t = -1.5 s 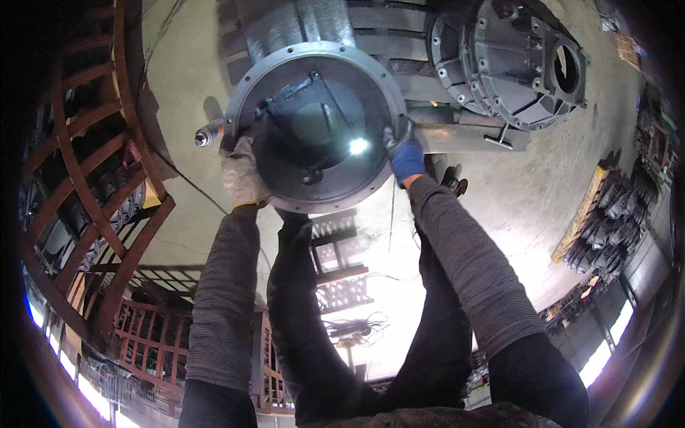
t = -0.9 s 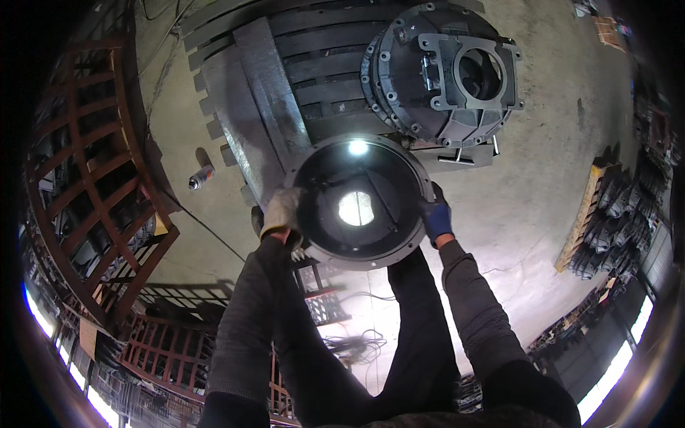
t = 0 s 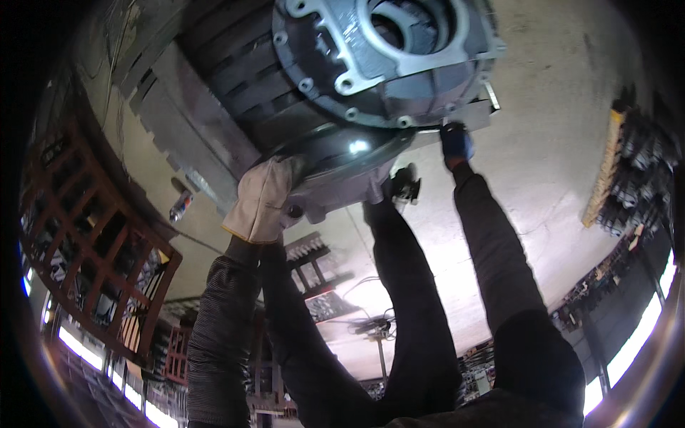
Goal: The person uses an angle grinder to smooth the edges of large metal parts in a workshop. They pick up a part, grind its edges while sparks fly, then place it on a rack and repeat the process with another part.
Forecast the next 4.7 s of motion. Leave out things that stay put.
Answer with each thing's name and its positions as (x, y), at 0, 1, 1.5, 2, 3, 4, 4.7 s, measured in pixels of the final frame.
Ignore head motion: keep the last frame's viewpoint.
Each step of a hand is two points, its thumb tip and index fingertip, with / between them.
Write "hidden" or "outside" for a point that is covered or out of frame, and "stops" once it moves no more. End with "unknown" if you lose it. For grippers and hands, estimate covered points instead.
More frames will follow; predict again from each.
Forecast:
gray cast metal bell housing: (337, 171) (325, 173) (337, 189) (334, 186) (323, 182) (334, 170) (347, 173)
metal T-handle wrench: hidden (369, 237) (358, 250) (342, 252) (346, 267) (331, 244) (328, 250)
left hand: (295, 181)/(304, 169) (297, 160)/(304, 156) (307, 184)/(312, 175) (302, 182)/(306, 171) (295, 187)/(299, 179) (312, 189)/(308, 173) (281, 180)/(291, 161)
right hand: (438, 127)/(444, 128) (360, 259)/(360, 238) (357, 274)/(335, 256) (334, 285)/(320, 269) (352, 293)/(336, 277) (323, 262)/(326, 257) (320, 264)/(322, 255)

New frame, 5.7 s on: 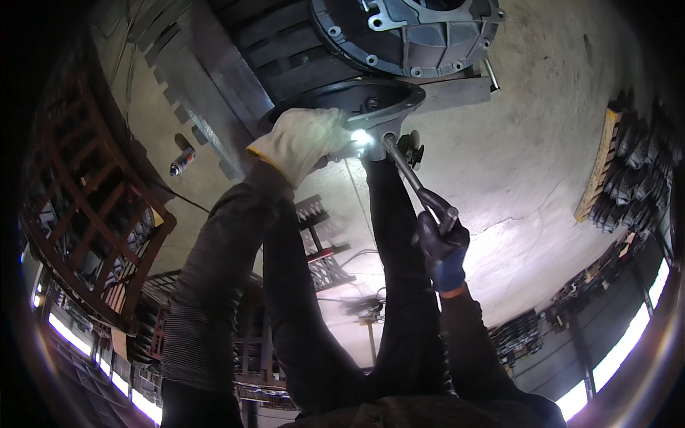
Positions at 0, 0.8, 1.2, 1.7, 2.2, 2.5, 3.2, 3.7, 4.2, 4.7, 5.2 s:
gray cast metal bell housing: (359, 118) (344, 123) (345, 126) (345, 120) (339, 112) (350, 112) (364, 111) (357, 121) (362, 159) (216, 366) (167, 408)
metal T-handle wrench: (426, 198) (285, 253) (328, 231) (342, 201) (337, 146) (380, 177) (493, 80) (461, 87) hidden hidden hidden
left hand: (349, 137)/(340, 136) (343, 151)/(334, 143) (347, 150)/(348, 140) (353, 136)/(353, 140) (348, 141)/(344, 141) (348, 140)/(344, 137) (343, 143)/(330, 133) (341, 146)/(333, 141) (323, 207)/(323, 203) (212, 394)/(213, 377) outside/(198, 420)
right hand: (425, 216)/(424, 193) (407, 194)/(395, 176) (417, 172)/(405, 166) (397, 190)/(392, 183) (389, 143)/(387, 139) (408, 214)/(397, 196) (465, 88)/(458, 88) (359, 149)/(357, 147) (384, 160)/(382, 151) (189, 324)/(185, 287) (167, 406)/(149, 387)

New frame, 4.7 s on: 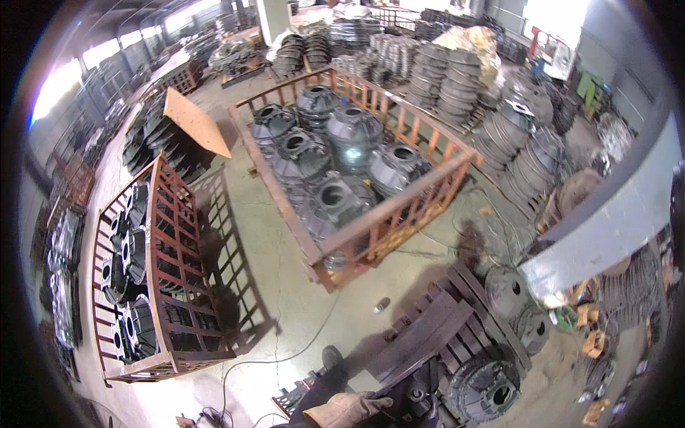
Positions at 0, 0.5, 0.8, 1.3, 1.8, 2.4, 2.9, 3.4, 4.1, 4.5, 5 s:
gray cast metal bell housing: (412, 398) (292, 316) (245, 264) (230, 183) (243, 145) (243, 135) (255, 145) (260, 111) (286, 109) (312, 98) (320, 105)
left hand: (375, 395)/(370, 390) (241, 335)/(242, 337) (208, 267)/(211, 281) (195, 176)/(195, 187) (215, 123)/(216, 133) (226, 109)/(229, 113) (236, 104)/(248, 103) (247, 86)/(258, 82) (260, 100)/(263, 100) (281, 100)/(285, 94) (291, 108)/(292, 102)
right hand: (416, 380)/(418, 372) (297, 323)/(307, 301) (249, 268)/(250, 252) (243, 167)/(241, 170) (243, 135)/(248, 140) (258, 133)/(262, 134) (258, 129)/(264, 133) (258, 117)/(263, 122) (268, 108)/(280, 112) (296, 97)/(305, 97) (306, 100)/(312, 100)

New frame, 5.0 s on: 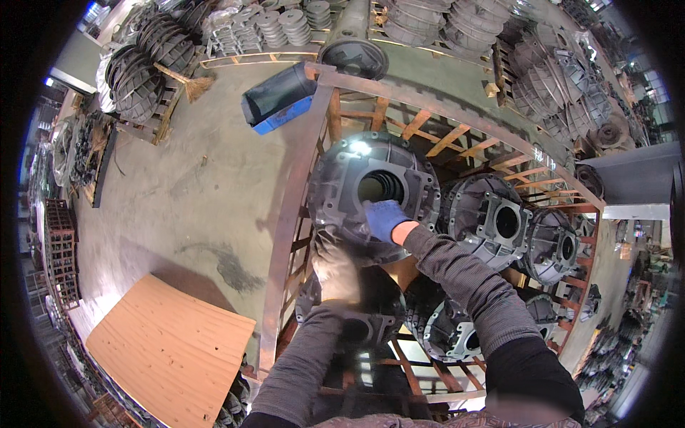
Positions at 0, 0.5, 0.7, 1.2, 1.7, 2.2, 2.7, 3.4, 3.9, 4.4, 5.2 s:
left hand: (335, 255)/(323, 241) (346, 249)/(332, 239) (342, 251)/(331, 244) (352, 259)/(328, 235) (332, 315)/(328, 298) outside/(440, 421) outside (547, 413)/(541, 413) (570, 371)/(567, 367) (558, 339)/(557, 339) (554, 394)/(550, 396)
right hand: (364, 226)/(369, 212) (359, 225)/(365, 211) (359, 226)/(365, 211) (394, 231)/(401, 216) (427, 413)/(428, 411) (423, 413)/(422, 411) outside outside (519, 420)/(519, 419) (528, 406)/(528, 404) (577, 314)/(579, 306)

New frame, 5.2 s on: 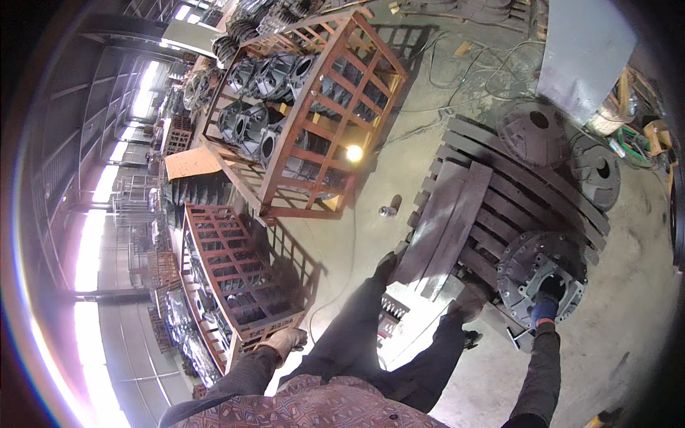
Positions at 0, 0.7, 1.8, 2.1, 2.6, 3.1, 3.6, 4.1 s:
gray cast metal bell housing: (544, 280) (540, 268) (436, 239) stops
corded angle grinder: (469, 340) (469, 340) (469, 340) (469, 340) (469, 340) (445, 352) (402, 378) (412, 365)
left hand: (306, 338)/(306, 340) (295, 354)/(301, 344) (340, 268)/(346, 267) (380, 267)/(390, 263) (403, 292)/(414, 283) (385, 350)/(397, 347) (377, 377)/(388, 379) (384, 374)/(390, 378)
right hand: (530, 306)/(539, 291) (533, 269)/(537, 264) (427, 265)/(430, 264) (464, 309)/(469, 309) (449, 346)/(449, 350) (429, 362)/(435, 353) (378, 391)/(388, 371) (391, 370)/(402, 368)

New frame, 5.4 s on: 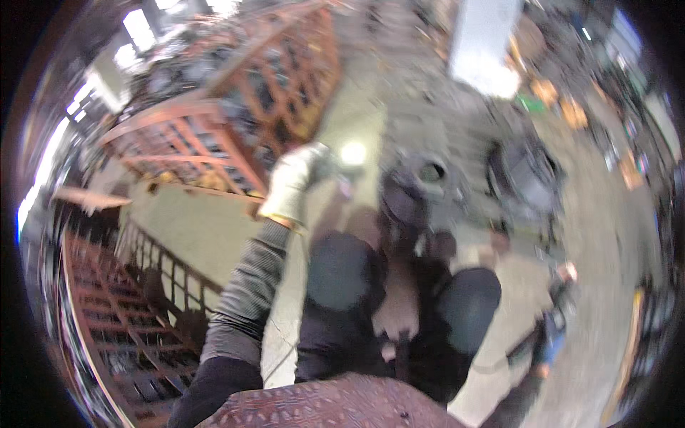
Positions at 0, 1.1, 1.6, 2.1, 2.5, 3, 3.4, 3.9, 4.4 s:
corded angle grinder: (551, 312) (442, 246) (439, 253) (443, 250) (457, 245) (447, 249) (447, 252) (445, 251) (459, 247)
left hand: (315, 149)/(324, 149) (434, 203)/(429, 188) (440, 202)/(434, 192) (434, 202)/(432, 189) (426, 201)/(415, 198) (427, 203)/(426, 198) (426, 202)/(427, 198) (424, 201)/(427, 197) (420, 198)/(421, 196)
right hand: (548, 318)/(551, 312) (443, 270)/(449, 255) (438, 278)/(449, 261) (443, 274)/(452, 260) (454, 268)/(458, 258) (447, 274)/(453, 261) (445, 279)/(456, 262) (444, 277)/(453, 261) (458, 267)/(461, 261)

